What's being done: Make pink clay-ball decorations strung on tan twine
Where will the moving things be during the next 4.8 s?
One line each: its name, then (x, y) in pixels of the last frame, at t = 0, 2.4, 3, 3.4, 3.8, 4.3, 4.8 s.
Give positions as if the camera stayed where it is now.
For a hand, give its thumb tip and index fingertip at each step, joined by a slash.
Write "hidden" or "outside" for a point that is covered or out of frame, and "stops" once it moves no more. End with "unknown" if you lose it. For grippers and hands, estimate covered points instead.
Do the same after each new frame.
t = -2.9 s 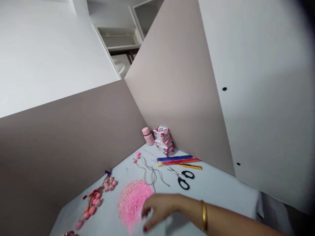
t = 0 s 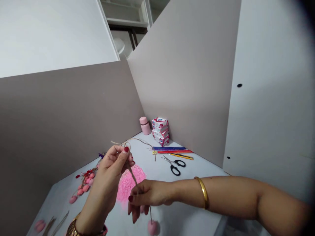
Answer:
bunch of pink clay balls on tan twine: (140, 195) hidden (134, 232) outside outside (133, 217) (132, 201)
right hand: (129, 198)/(131, 214) (149, 157)/(147, 154) outside outside outside (116, 180)/(120, 190) (119, 147)/(119, 154)

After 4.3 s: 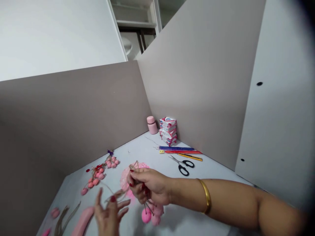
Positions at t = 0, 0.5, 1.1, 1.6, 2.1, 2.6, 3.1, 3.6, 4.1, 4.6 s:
bunch of pink clay balls on tan twine: (149, 208) (146, 194) (134, 157) (119, 173) (119, 160) (123, 159) stops
left hand: (120, 191)/(103, 185) (147, 195)/(145, 180) (134, 163)/(129, 154) (120, 165)/(121, 168) (121, 154)/(120, 157) (124, 153)/(125, 156) (121, 161)/(120, 158) (120, 166)/(119, 161) (120, 172)/(121, 166) (118, 166)/(119, 163)
right hand: (129, 173)/(134, 183) (131, 143)/(132, 149) (116, 135)/(115, 141) (126, 130)/(125, 135) unknown

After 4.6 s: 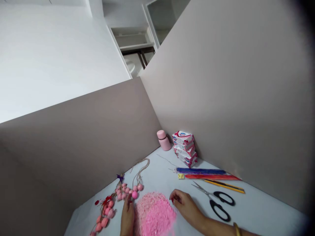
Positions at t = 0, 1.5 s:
left hand: (130, 201)/(130, 195) (106, 195)/(99, 198)

